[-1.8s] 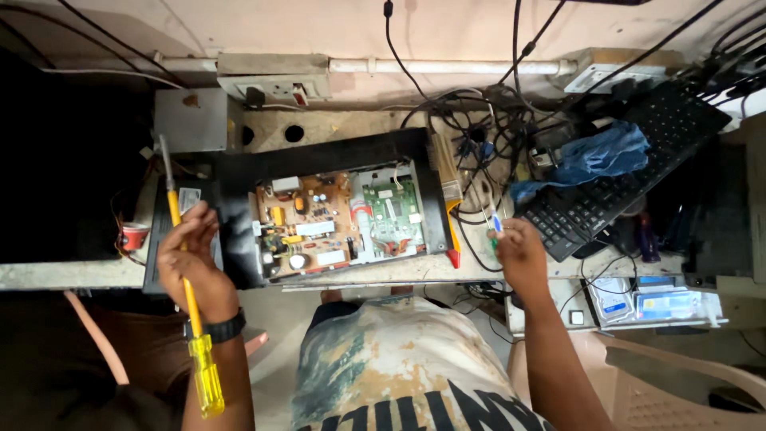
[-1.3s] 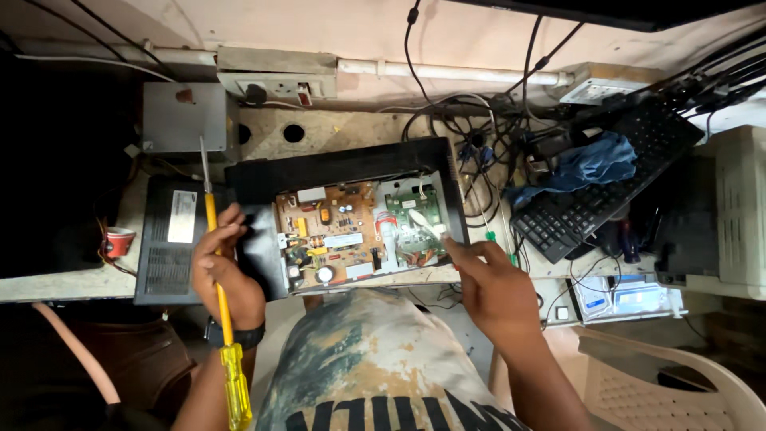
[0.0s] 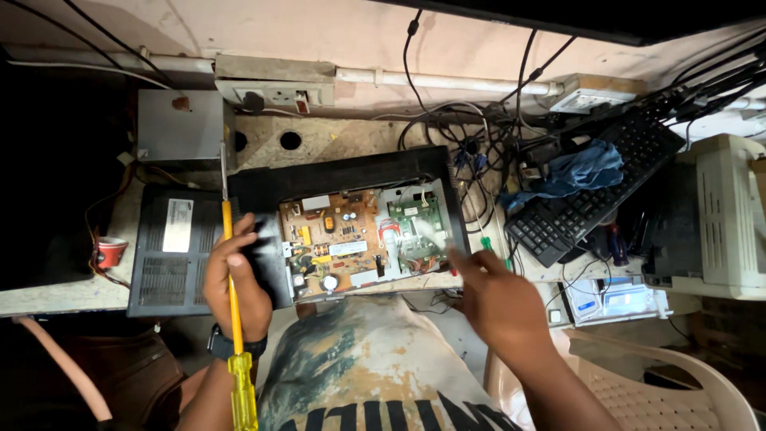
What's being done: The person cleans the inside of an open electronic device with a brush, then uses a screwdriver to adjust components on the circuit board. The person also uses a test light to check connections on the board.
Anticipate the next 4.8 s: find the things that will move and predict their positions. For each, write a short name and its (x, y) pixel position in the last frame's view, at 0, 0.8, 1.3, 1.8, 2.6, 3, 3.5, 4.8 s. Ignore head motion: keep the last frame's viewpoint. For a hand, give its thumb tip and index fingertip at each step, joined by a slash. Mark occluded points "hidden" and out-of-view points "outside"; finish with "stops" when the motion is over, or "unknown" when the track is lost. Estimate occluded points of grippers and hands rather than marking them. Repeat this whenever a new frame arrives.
white and blue toothbrush: (439, 241) (487, 214) hidden hidden hidden hidden hidden hidden
open black electronic device with circuit boards: (349, 230) (346, 226) (341, 227) (337, 229) (338, 231) (340, 232) (331, 230) (338, 232)
left hand: (236, 256)/(253, 237) (226, 258)/(244, 238) (232, 254)/(252, 239) (236, 251)/(255, 239) (237, 252)/(257, 239) (234, 253)/(254, 240) (234, 252)/(254, 239) (254, 247)/(271, 238)
right hand: (470, 291)/(456, 258) (466, 203)/(469, 195) (422, 206)/(424, 196) (422, 206)/(424, 200) (427, 194)/(429, 186) (443, 190)/(437, 186) (410, 212)/(410, 198) (396, 209)/(401, 204)

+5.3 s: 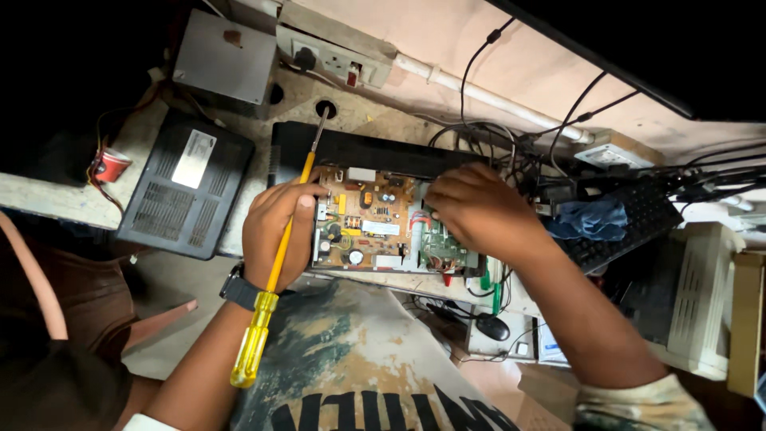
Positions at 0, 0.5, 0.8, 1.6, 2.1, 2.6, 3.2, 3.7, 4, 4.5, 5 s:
open black electronic device with circuit boards: (383, 210) (366, 217) (364, 216) (372, 210) stops
right hand: (446, 220)/(434, 200) (438, 213)/(436, 206) (438, 215)/(434, 203) (438, 214)/(433, 204) (436, 212)/(435, 203) (438, 209)/(448, 203) (438, 208)/(442, 209) (441, 193)/(449, 194) (436, 189)/(439, 188) (439, 191)/(438, 185) (450, 200)/(449, 180)

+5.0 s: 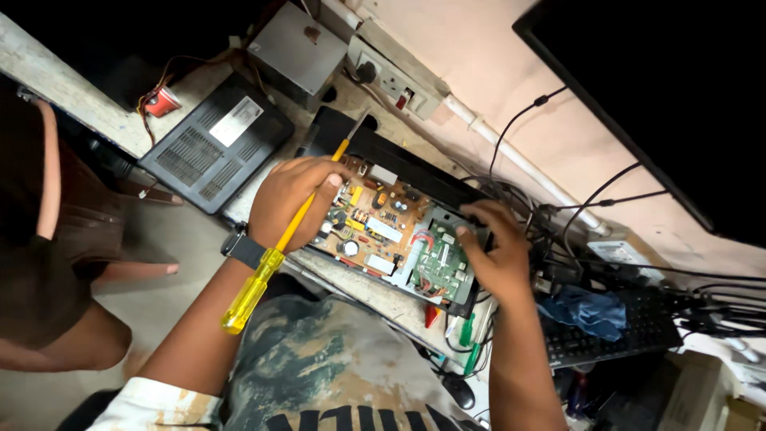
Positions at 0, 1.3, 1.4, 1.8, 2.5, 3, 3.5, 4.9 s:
yellow-handled screwdriver: (293, 225) (282, 211) (283, 211) (282, 212) (278, 215) (275, 217) (275, 217) (305, 204)
open black electronic device with circuit boards: (393, 214) (399, 207) (400, 206) (397, 201) (393, 206) (391, 206) (391, 206) (420, 214)
left hand: (337, 180)/(350, 181) (324, 171)/(342, 172) (325, 171)/(342, 173) (326, 171)/(343, 172) (323, 172)/(340, 176) (320, 173)/(338, 177) (320, 173)/(338, 177) (338, 177)/(348, 182)
right hand: (462, 230)/(466, 212) (446, 229)/(457, 217) (444, 229)/(454, 217) (407, 252)/(413, 234) (401, 251)/(407, 246) (402, 251)/(407, 248) (440, 249)/(443, 245) (373, 286)/(381, 263)

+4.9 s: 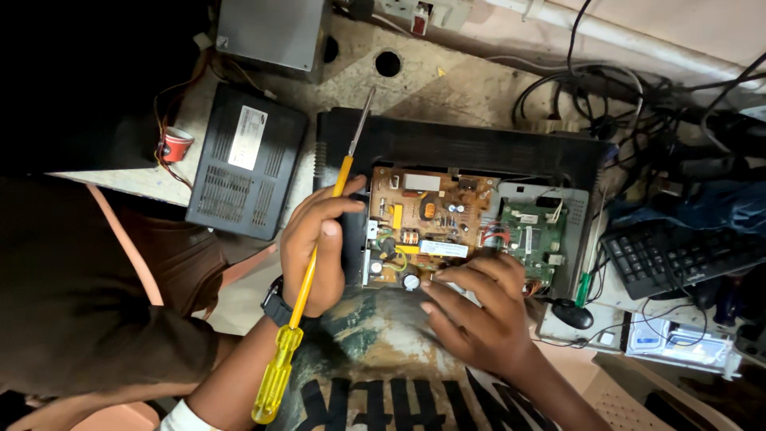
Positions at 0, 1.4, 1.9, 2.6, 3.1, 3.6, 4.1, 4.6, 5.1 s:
yellow-handled screwdriver: (311, 266) (327, 251) (324, 246) (324, 245) (322, 254) (317, 274) (329, 274) (335, 271) (336, 276)
open black electronic device with circuit boards: (461, 213) (466, 206) (455, 204) (438, 197) (434, 202) (431, 225) (454, 233) (479, 232) (482, 233)
left hand: (335, 221)/(356, 204) (368, 222)/(365, 197) (365, 221)/(360, 197) (360, 226)/(357, 199) (361, 224)/(356, 197) (360, 229)/(356, 203) (373, 226)/(374, 202) (367, 221)/(374, 199) (365, 226)/(373, 204)
right hand: (426, 307)/(427, 285) (433, 300)/(435, 277) (438, 236)/(449, 189) (418, 208)/(424, 171) (424, 221)/(422, 184) (415, 231)/(412, 189) (449, 261)/(457, 213) (507, 317)/(527, 289) (551, 324)/(570, 307)

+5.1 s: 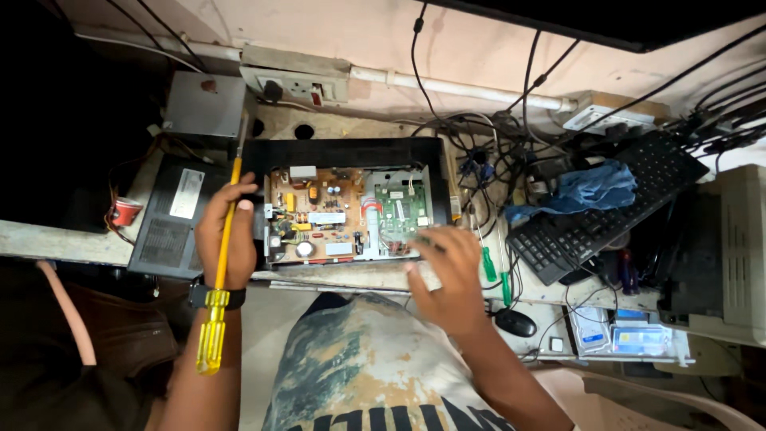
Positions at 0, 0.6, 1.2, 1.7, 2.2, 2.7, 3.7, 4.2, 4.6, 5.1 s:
open black electronic device with circuit boards: (345, 206) (353, 207) (346, 203) (328, 201) (325, 200) stops
left hand: (246, 204)/(251, 187) (247, 203)/(256, 187) (246, 201)/(256, 186) (243, 202)/(251, 187) (237, 201)/(247, 186) (237, 200)/(248, 185) stops
right hand: (410, 266)/(414, 243) (536, 250)/(544, 238) (423, 196)/(427, 184) (414, 193)/(415, 182) (422, 187)/(422, 180) (418, 192)/(419, 182) (414, 189)/(414, 186) (412, 188)/(417, 175) (414, 193)/(422, 180) (389, 192)/(380, 170)

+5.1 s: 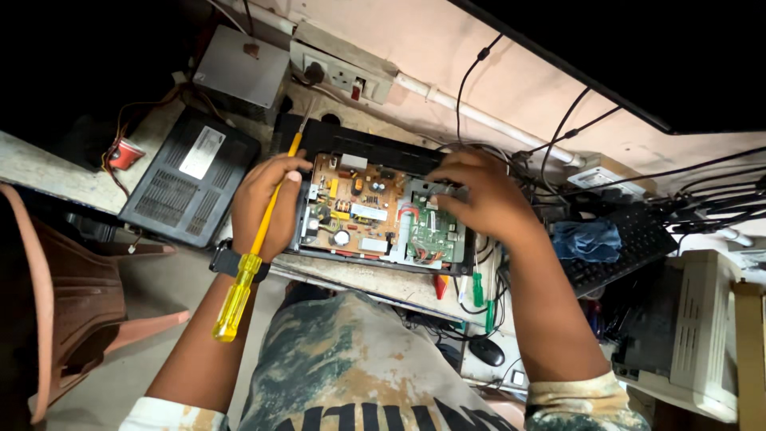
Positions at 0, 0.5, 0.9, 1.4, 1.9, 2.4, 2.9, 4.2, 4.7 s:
yellow-handled screwdriver: (263, 226) (261, 228) (260, 226) (262, 228) (260, 231) (260, 234) (263, 229) (265, 233) (248, 222)
left hand: (293, 176)/(304, 166) (290, 175)/(301, 166) (289, 174)/(300, 166) (291, 175)/(301, 167) (290, 176)/(302, 167) (291, 176)/(303, 167) (294, 177)/(304, 168) (298, 180)/(309, 171) (277, 178)/(295, 170)
right hand: (437, 206)/(433, 183) (431, 202)/(427, 193) (432, 205)/(426, 200) (437, 206)/(430, 206) (431, 204)/(429, 195) (428, 204)/(423, 199) (426, 200)/(433, 192) (458, 205)/(465, 181) (445, 226)/(463, 208)

